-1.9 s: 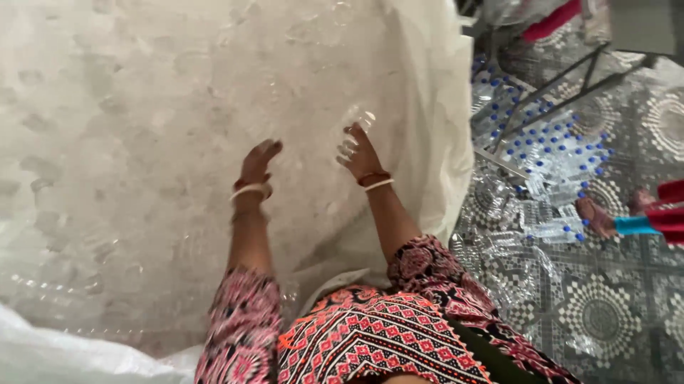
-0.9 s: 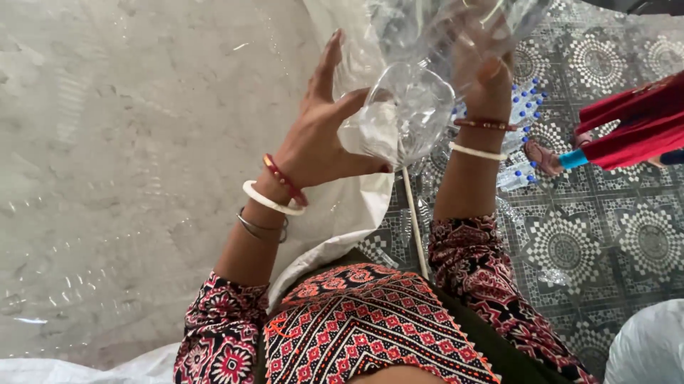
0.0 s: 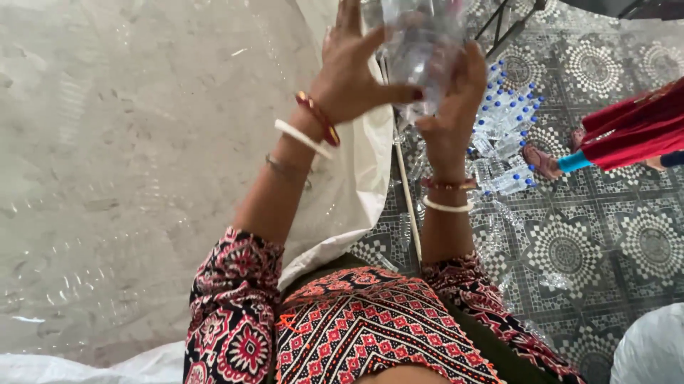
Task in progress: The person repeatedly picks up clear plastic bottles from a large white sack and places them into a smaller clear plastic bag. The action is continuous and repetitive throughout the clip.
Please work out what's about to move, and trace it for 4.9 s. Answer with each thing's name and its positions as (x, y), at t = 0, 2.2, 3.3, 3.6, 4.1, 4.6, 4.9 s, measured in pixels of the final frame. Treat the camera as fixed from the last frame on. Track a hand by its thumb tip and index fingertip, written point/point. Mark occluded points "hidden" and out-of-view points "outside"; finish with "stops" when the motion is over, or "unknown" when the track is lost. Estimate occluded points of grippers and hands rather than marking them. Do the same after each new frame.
large white sack: (187, 171) (161, 190) (177, 173) stops
left hand: (419, 96)/(404, 31) outside (174, 161)/(118, 175) (212, 151)/(149, 145) (254, 189)/(222, 171) (237, 181)/(214, 181) (253, 185)/(227, 150)
right hand: (434, 115)/(474, 40) (412, 5)/outside (256, 95)/(240, 95) (268, 88)/(256, 50) (320, 139)/(306, 129) (338, 156)/(318, 140) (332, 136)/(319, 108)

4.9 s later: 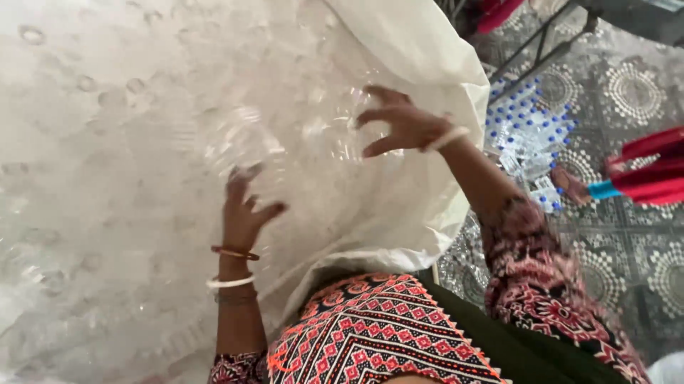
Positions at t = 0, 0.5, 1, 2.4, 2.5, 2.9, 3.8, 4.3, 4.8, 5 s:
bunch of clear plastic bottles: (299, 139) (424, 67) (427, 51) (476, 31) hidden hidden hidden hidden hidden hidden
bunch of clear plastic bottles: hidden hidden hidden hidden hidden hidden (338, 130) (459, 169) (463, 131) (478, 93)
left hand: (289, 205)/(267, 168) (407, 161)/(407, 73) (444, 145)/(430, 60) (291, 198)/(260, 180) (294, 201)/(260, 184) (298, 199)/(280, 211) (315, 147)/(324, 140) (399, 264)/(403, 195) (424, 221)/(423, 156) (447, 181)/(452, 128)
right hand: (371, 162)/(360, 132) (502, 86)/(486, 65) (462, 132)/(505, 46) (444, 36)/(480, 12) (387, 95)/(402, 76) (413, 160)/(414, 138) (362, 114)/(354, 110) (477, 189)/(484, 135) (475, 75)/(484, 40) (491, 67)/(496, 39)

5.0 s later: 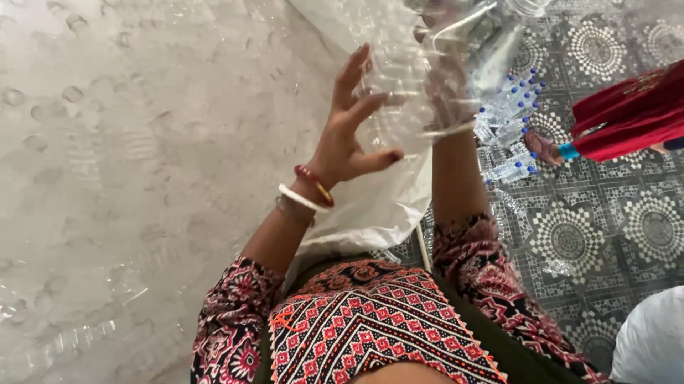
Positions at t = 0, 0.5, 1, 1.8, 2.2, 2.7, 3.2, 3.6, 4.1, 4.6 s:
bunch of clear plastic bottles: (427, 69) (341, 98) (407, 56) hidden hidden hidden hidden hidden hidden hidden
bunch of clear plastic bottles: hidden hidden hidden hidden hidden hidden (252, 109) (289, 127) (410, 58) (381, 57)
left hand: (401, 160)/(401, 106) (371, 202)/(362, 132) (403, 118)/(403, 72) (277, 161)/(250, 147) (265, 224)/(252, 215) (222, 164)/(188, 139) (194, 67)/(195, 78) (255, 181)/(244, 132) (361, 124)/(375, 68) (367, 140)/(370, 76)
right hand: (441, 43)/(444, 14) (418, 32)/(426, 10) (537, 104)/(591, 90) (351, 81)/(348, 80) (354, 198)/(339, 173) (327, 140)/(317, 113) (317, 138)/(303, 132) (360, 168)/(343, 131) (450, 61)/(455, 14) (421, 42)/(434, 0)

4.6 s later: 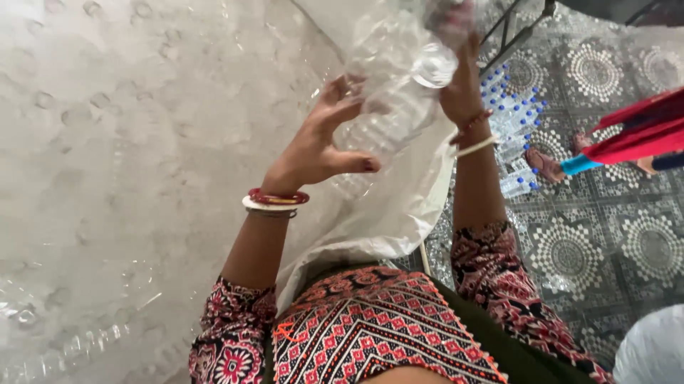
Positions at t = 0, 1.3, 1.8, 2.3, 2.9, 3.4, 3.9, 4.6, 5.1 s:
large white sack: (208, 176) (208, 176) (186, 214) (135, 239) (190, 173) stops
bunch of clear plastic bottles: hidden hidden hidden hidden hidden hidden (276, 161) (359, 165) (447, 114)
left hand: (381, 169)/(386, 106) (67, 275)/outside unknown
right hand: (434, 69)/(447, 30) (468, 138)/(493, 118) (368, 69)/(362, 58) (406, 145)/(402, 128) (166, 130)/(171, 97) (285, 138)/(267, 112) (319, 151)/(300, 128) (481, 177)/(501, 128) (446, 76)/(474, 41)

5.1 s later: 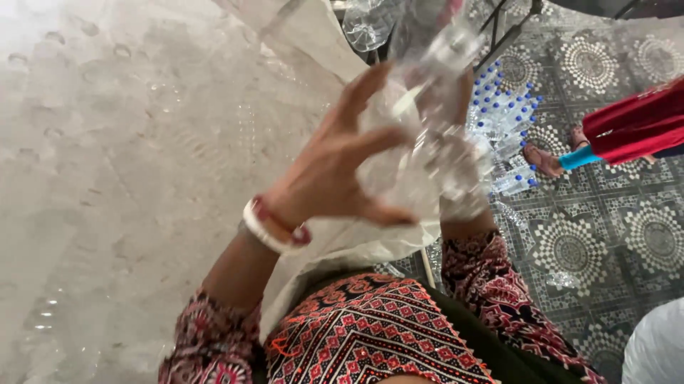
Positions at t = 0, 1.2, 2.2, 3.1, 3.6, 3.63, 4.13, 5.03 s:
bunch of clear plastic bottles: hidden hidden (337, 159) (391, 76) (431, 73) (428, 69) (420, 124) hidden
left hand: (412, 216)/(415, 136) (225, 188)/(181, 164) (315, 176)/(319, 166) (366, 138)/(353, 73) (407, 175)/(412, 91) (406, 166)/(411, 86) (370, 113)/(432, 113) (298, 186)/(260, 176)
right hand: (430, 81)/(455, 45) (375, 65)/(410, 38) (365, 155)/(342, 147) (421, 117)/(421, 82) (427, 84)/(430, 49) (431, 83)/(433, 50) (462, 149)/(441, 79) (347, 130)/(357, 97)

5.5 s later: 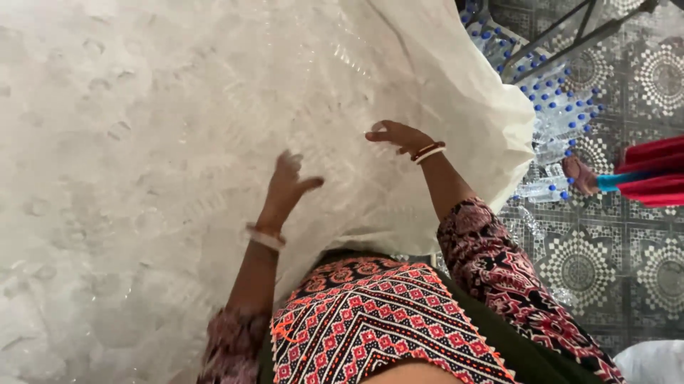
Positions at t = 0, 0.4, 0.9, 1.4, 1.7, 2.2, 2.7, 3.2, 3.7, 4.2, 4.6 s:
bunch of clear plastic bottles: hidden (348, 158) (496, 137) (515, 98) (589, 100) (617, 148) hidden hidden hidden hidden hidden
bunch of clear plastic bottles: hidden hidden hidden hidden hidden hidden hidden hidden hidden (334, 118) (440, 150)
left hand: (322, 181)/(299, 153) (337, 163)/(328, 148) (389, 264)/(427, 153) (429, 205)/(448, 106) (470, 163)/(490, 82) (514, 35)/outside (310, 68)/(282, 40) (294, 128)/(254, 104) (323, 127)/(309, 106) (306, 114)/(315, 104) (366, 209)/(393, 144)
right hand: (367, 134)/(375, 131) (372, 140)/(365, 135) (488, 123)/(465, 58) (535, 119)/(582, 39) (598, 148)/(666, 88) (602, 140)/outside (454, 65)/(437, 49) (370, 197)/(367, 166) (368, 124)/(370, 117) (356, 128)/(341, 133) (487, 161)/(468, 104)

